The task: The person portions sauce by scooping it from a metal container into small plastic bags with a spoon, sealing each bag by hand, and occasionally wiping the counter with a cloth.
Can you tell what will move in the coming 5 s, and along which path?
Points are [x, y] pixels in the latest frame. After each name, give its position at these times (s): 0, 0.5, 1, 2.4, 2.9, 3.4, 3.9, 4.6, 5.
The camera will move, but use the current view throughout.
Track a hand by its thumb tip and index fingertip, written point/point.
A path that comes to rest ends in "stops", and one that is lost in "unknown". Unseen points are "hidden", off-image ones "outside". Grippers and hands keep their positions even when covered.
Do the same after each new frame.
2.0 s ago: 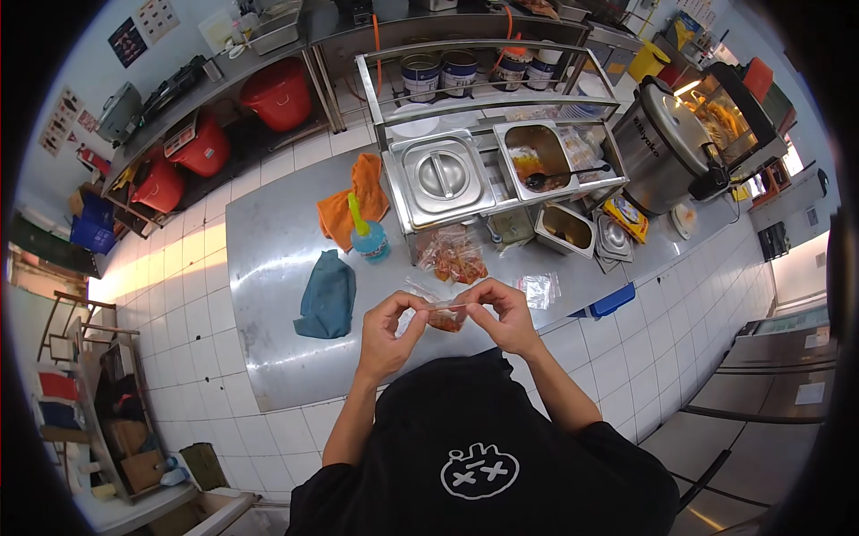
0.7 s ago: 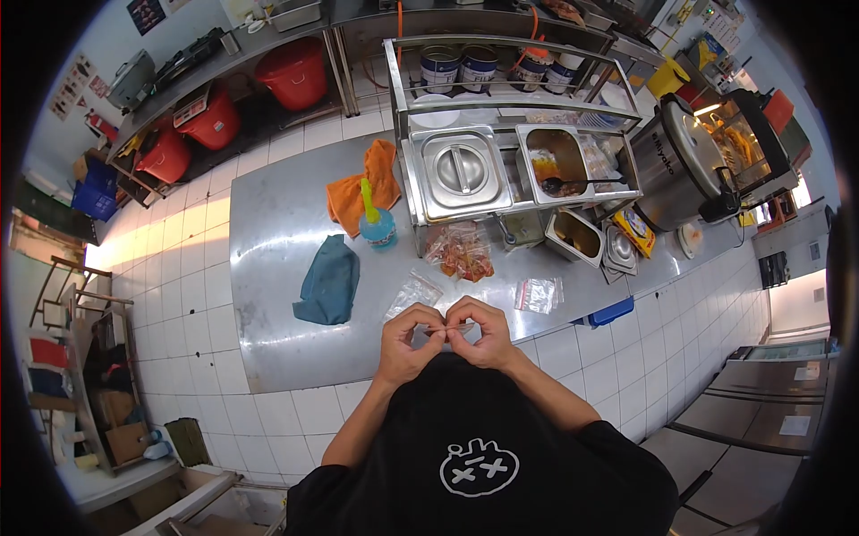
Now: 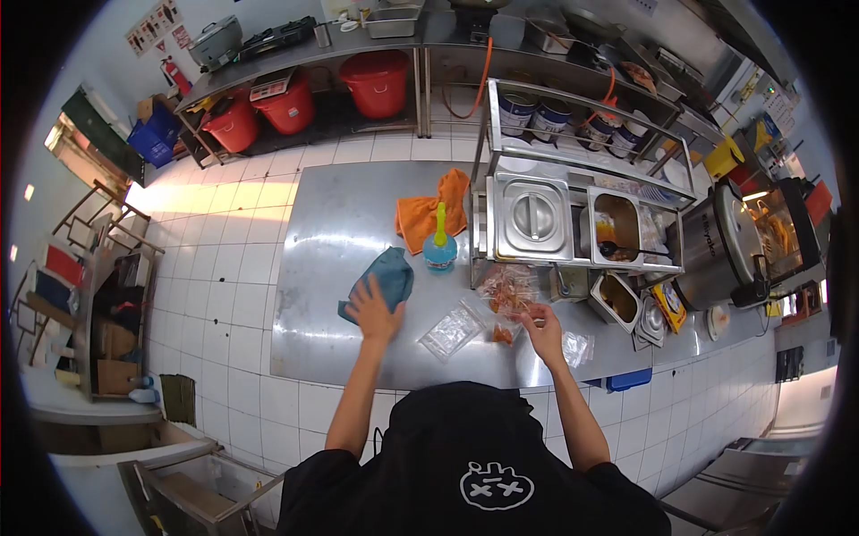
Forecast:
teal cloth: [381, 284] [444, 345] [371, 310] [393, 311] stops
small clear zip bag: hidden hidden hidden [550, 358] [524, 393] [573, 486] [592, 523] [569, 520] [569, 512]
left hand: [392, 300]/[378, 288] [443, 348]/[437, 341] [370, 301]/[368, 298] [550, 368]/[548, 362] [523, 396]/[521, 393] [570, 478]/[565, 476] [594, 522]/[589, 517] [570, 521]/[559, 516] [566, 515]/[560, 511]
right hand: [522, 317]/[527, 311] [440, 364]/[442, 350] [542, 341]/[544, 339] [555, 366]/[551, 364] [530, 400]/[529, 395] [573, 494]/[582, 486] [591, 530]/[598, 524] [575, 521]/[571, 523] [568, 522]/[569, 520]

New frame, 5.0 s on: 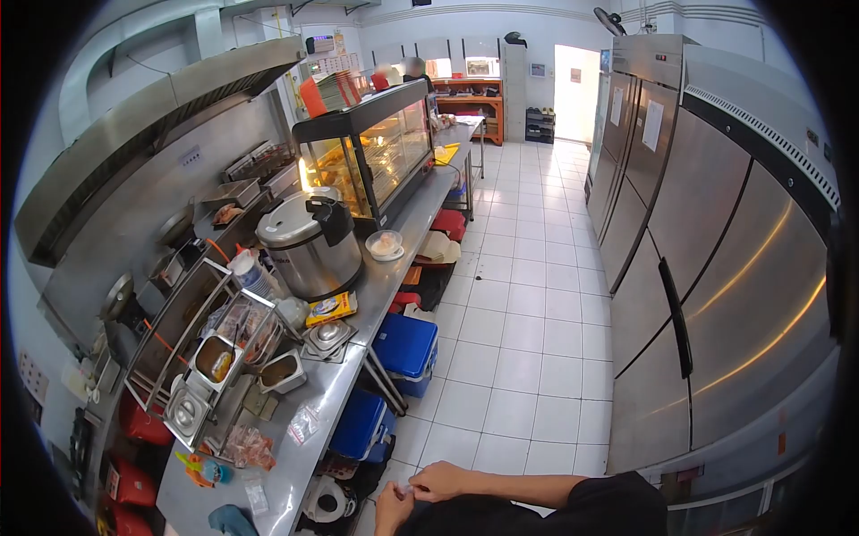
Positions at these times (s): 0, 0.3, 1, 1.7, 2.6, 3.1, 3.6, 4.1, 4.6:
small clear zip bag: [407, 489] [415, 482] [413, 440] [283, 408] [254, 429] [268, 427] [247, 420] [239, 416] [235, 415]
black long-handled spoon: [235, 351] [235, 351] [235, 351] [235, 351] [235, 351] [235, 351] [235, 351] [228, 342] [222, 362]
left hand: [410, 492]/[404, 496] [415, 484]/[405, 486] [413, 446]/[403, 430] [288, 420]/[279, 408] [266, 431]/[255, 421] [276, 428]/[267, 413] [251, 411]/[247, 409] [242, 406]/[240, 406] [240, 408]/[236, 406]
right hand: [416, 493]/[424, 490] [420, 486]/[428, 481] [422, 445]/[424, 429] [295, 408]/[287, 392] [257, 432]/[252, 427] [268, 438]/[274, 430] [243, 347]/[246, 344] [213, 333]/[214, 336] [206, 352]/[206, 355]

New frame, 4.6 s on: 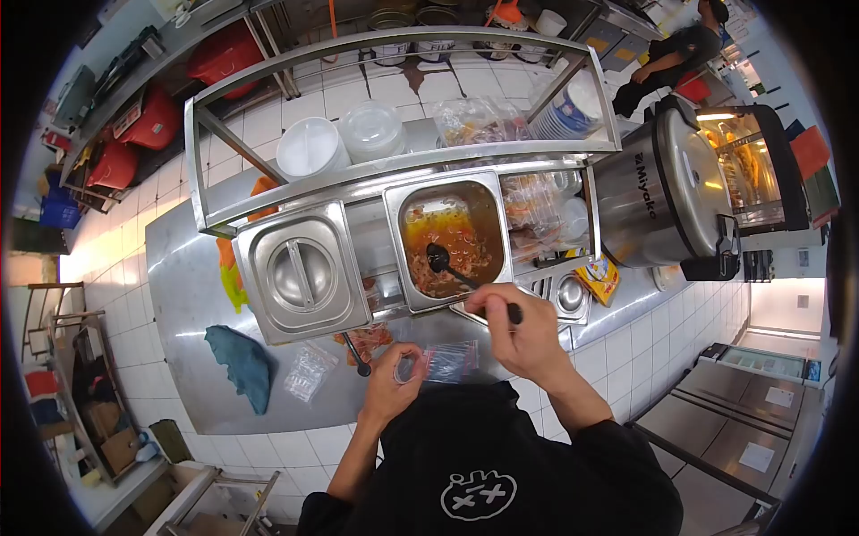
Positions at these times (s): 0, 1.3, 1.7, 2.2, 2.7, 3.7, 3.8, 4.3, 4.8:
small clear zip bag: [405, 367] [411, 370] [412, 381] [420, 395] [421, 407] stops
black long-handled spoon: [470, 281] [519, 288] [510, 282] [451, 246] [437, 259] [502, 257] [499, 258] [499, 256] [477, 260]
left hand: [422, 363]/[418, 354] [425, 364]/[423, 359] [429, 376]/[427, 369] [435, 389]/[433, 379] [436, 403]/[434, 394] [433, 409]/[431, 397] stops
right hand: [487, 301]/[477, 301] [553, 299]/[539, 302] [544, 300]/[527, 297] [484, 259]/[467, 257] [454, 287]/[441, 282] [521, 279]/[516, 272] [519, 281]/[514, 274] [520, 279]/[508, 274] [492, 263]/[480, 265]

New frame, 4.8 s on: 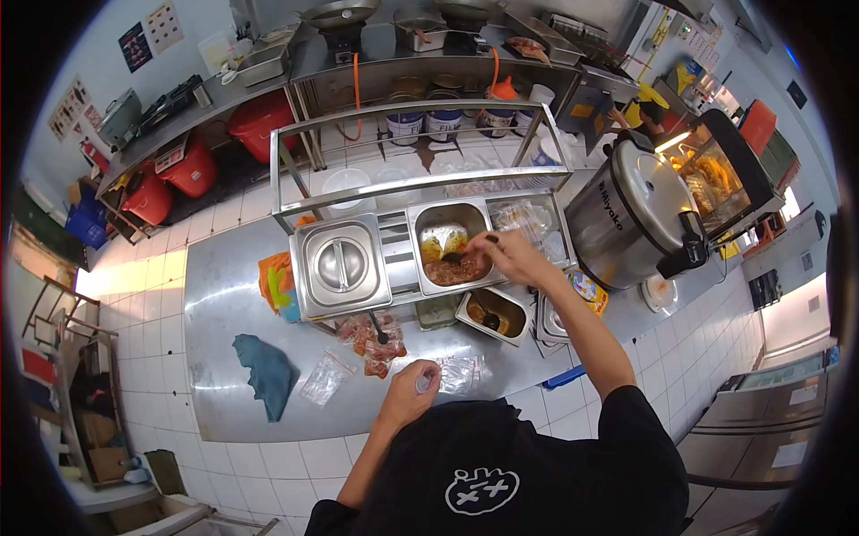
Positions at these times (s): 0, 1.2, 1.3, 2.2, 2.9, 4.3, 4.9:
small clear zip bag: [425, 382] [422, 308] [422, 308] [426, 312] [465, 368] hidden hidden
black long-handled spoon: [470, 249] [467, 260] [467, 259] [480, 269] stops
left hand: [438, 380]/[436, 371] [439, 302]/[434, 294] [439, 302]/[434, 294] [441, 308]/[437, 299] [466, 368]/[471, 345] [463, 394]/[463, 378] [461, 387]/[465, 378]
right hand: [478, 243]/[471, 250] [483, 244]/[472, 260] [487, 242]/[474, 258] [516, 265]/[497, 267] [461, 377]/[460, 363] [451, 416]/[455, 399] [460, 419]/[462, 400]

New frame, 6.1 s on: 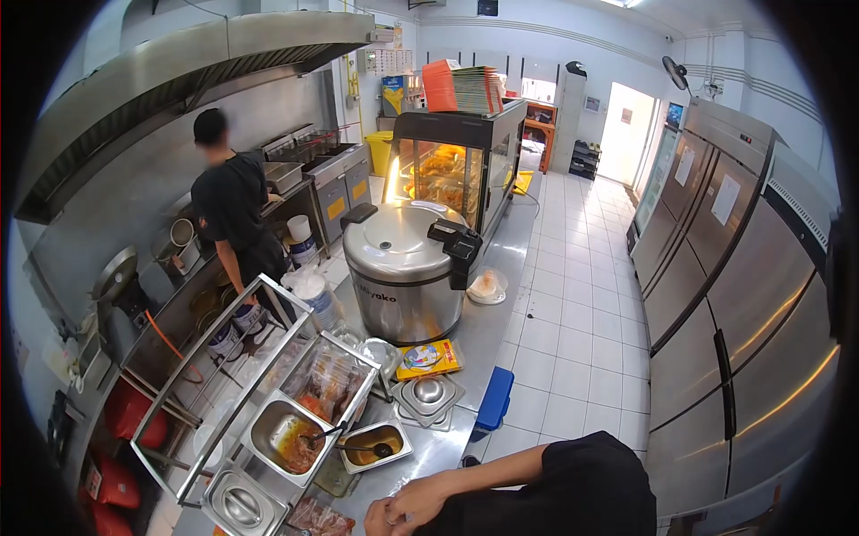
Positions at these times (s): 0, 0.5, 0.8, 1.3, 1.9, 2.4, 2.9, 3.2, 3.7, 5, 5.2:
small clear zip bag: hidden [345, 523] [373, 529] [369, 534] [359, 527] [312, 526] [260, 474] [274, 441] [267, 448] [276, 443] [275, 442]
black long-handled spoon: [323, 434] [327, 432] [324, 426] [317, 432] [323, 453] [319, 437] [306, 402] [291, 391] [294, 414] [299, 441] [299, 438]
left hand: [397, 504]/[391, 499] [356, 514]/[348, 511] [379, 517]/[375, 514] [375, 523]/[368, 518] [370, 517]/[362, 511] [328, 516]/[309, 508] [268, 469]/[255, 465] [281, 443]/[267, 440] [274, 443]/[258, 440] [283, 440]/[275, 442] [281, 439]/[275, 441]
right hand: [399, 535]/[403, 523] [337, 437]/[332, 413] [328, 419]/[320, 428] [322, 411]/[316, 423] [331, 445]/[325, 454] [322, 416]/[319, 431] [326, 378]/[318, 388] [321, 364]/[309, 377] [312, 399]/[305, 415] [308, 461]/[305, 459] [308, 460]/[306, 459]

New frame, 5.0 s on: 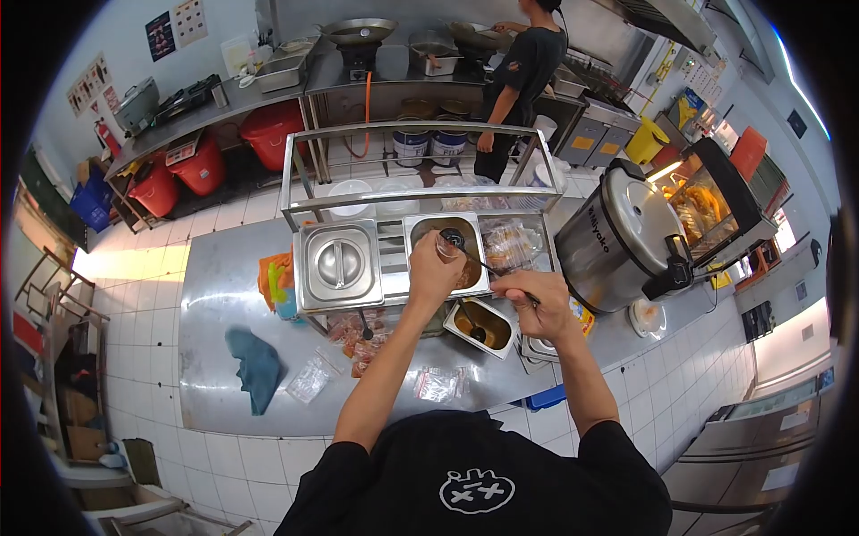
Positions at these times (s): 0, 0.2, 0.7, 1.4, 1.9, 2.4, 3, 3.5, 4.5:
small clear zip bag: [447, 249] [448, 248] [447, 248] [422, 255] [438, 303] [497, 362] [478, 396] [467, 389] [466, 399]
black long-handled spoon: [487, 268] [491, 266] [493, 260] [476, 264] [463, 280] stops
left hand: [457, 253]/[446, 248] [458, 251]/[448, 247] [459, 249]/[448, 242] [450, 264]/[442, 244] [466, 321]/[435, 262] [510, 375]/[484, 318] [458, 385]/[457, 381] [449, 374]/[447, 372] [450, 384]/[446, 382]
right hand: [502, 291]/[499, 286] [505, 290]/[501, 288] [506, 285]/[502, 282] [500, 254]/[488, 259] [490, 343]/[497, 318] [507, 375]/[507, 367] [500, 386]/[501, 384] [484, 376]/[480, 371] [479, 395]/[478, 391]

